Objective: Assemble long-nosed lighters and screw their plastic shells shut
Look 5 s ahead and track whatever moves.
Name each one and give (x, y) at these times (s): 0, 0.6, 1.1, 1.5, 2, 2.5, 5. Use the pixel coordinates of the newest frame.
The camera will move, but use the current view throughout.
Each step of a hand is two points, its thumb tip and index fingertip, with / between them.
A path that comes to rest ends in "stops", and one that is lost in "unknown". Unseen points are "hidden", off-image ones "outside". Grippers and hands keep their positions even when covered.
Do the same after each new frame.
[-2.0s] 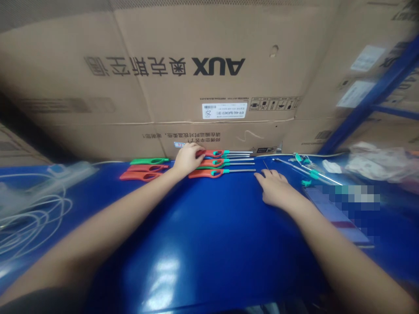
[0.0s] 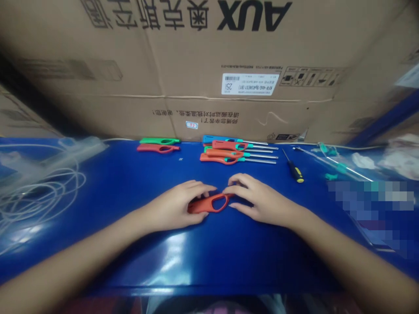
orange lighter shell cover half: (209, 204) (217, 196) (220, 194) (220, 189) (217, 190) (217, 192) (210, 186)
orange lighter shell base half: (209, 208) (217, 199) (220, 198) (219, 197) (222, 211) (222, 213) hidden
metal nozzle tube with wires and teal collar: (333, 163) (333, 163) (333, 163) (333, 163) (333, 163) (333, 163) (264, 163)
left hand: (205, 213)/(219, 191) (208, 204)/(216, 187) (209, 202)/(215, 186) (209, 202)/(213, 185) (208, 199)/(211, 185) (209, 204)/(215, 192) unknown
right hand: (233, 206)/(224, 196) (233, 210)/(238, 206) (237, 206)/(243, 201) (241, 186)/(249, 191) (239, 200)/(247, 208) (238, 205)/(239, 197) (256, 167)/(259, 172)

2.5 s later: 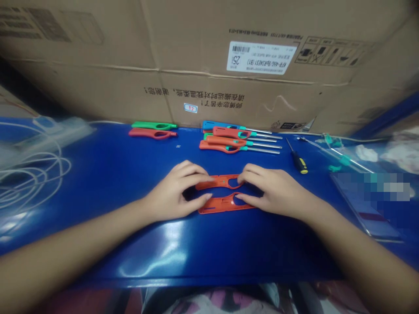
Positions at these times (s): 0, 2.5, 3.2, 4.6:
orange lighter shell cover half: (219, 181) (211, 175) stops
orange lighter shell base half: (224, 204) hidden (208, 193) (208, 197)
metal nozzle tube with wires and teal collar: (331, 154) (273, 151) (251, 175) (239, 187)
right hand: (240, 196)/(241, 188) (265, 155)/(266, 161) (244, 177)/(249, 179) (235, 191)/(238, 188)

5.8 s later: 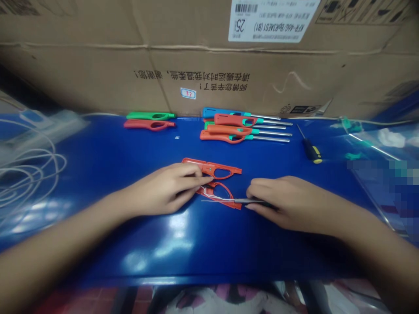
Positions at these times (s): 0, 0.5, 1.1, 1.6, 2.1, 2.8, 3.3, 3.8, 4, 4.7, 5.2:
metal nozzle tube with wires and teal collar: (251, 201) (253, 208) (253, 202) (255, 197) (254, 195) (254, 192) (260, 188) (261, 191) (261, 189) stops
left hand: (198, 189)/(218, 182) (202, 190)/(215, 184) (204, 190)/(211, 186) (206, 190)/(213, 184) (209, 187)/(215, 182) (207, 194)/(212, 183) (209, 199)/(218, 184) (214, 201)/(225, 183) (216, 201)/(226, 183) (211, 202)/(223, 190) (210, 199)/(223, 190)
right hand: (251, 206)/(258, 208) (254, 213)/(260, 215) (250, 204)/(260, 208) (247, 202)/(249, 197) (241, 193)/(248, 196) (244, 191)/(248, 195) (251, 186)/(255, 190) (237, 189)/(241, 193) (236, 187)/(239, 192) (253, 184)/(253, 187) (249, 187)/(251, 189)

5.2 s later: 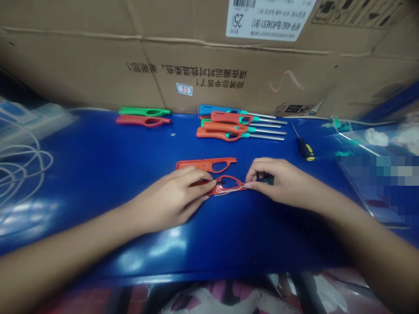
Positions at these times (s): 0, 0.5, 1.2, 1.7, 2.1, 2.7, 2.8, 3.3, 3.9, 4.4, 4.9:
right hand: (245, 184)/(248, 186) (233, 203)/(227, 197) (240, 199)/(241, 199) (237, 191)/(232, 193) (238, 188)/(234, 192) (240, 191)/(230, 194) (240, 191)/(230, 194) (241, 191)/(236, 195) (241, 191)/(238, 193) stops

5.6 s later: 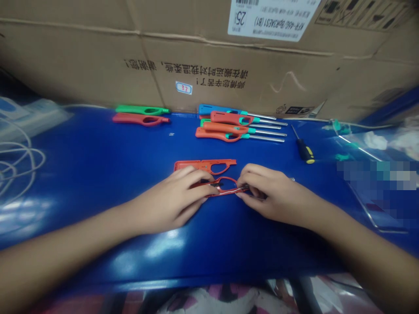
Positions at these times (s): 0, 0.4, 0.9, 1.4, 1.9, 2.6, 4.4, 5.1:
small teal plastic trigger: (342, 158) (342, 158) (342, 158) (342, 158) (342, 158) (342, 158) hidden (259, 161)
right hand: (242, 193)/(241, 195) (242, 194)/(241, 197) (242, 194)/(241, 195) (241, 194)/(241, 197) (242, 194)/(240, 195) (239, 203)/(237, 191) unknown

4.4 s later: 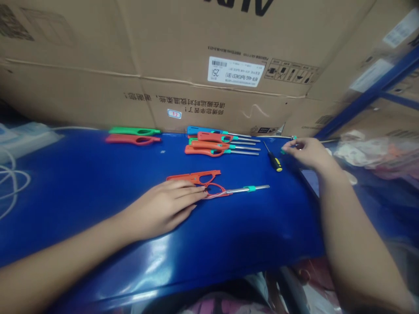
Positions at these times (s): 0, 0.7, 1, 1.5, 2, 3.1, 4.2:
orange lighter shell base half: (204, 193) (205, 193) (204, 194) (203, 196) (201, 201) stops
metal nozzle tube with wires and teal collar: (244, 189) (244, 189) (244, 189) (244, 189) (234, 190) stops
small teal plastic trigger: hidden (238, 171) (222, 183) (215, 188) (211, 194) stops

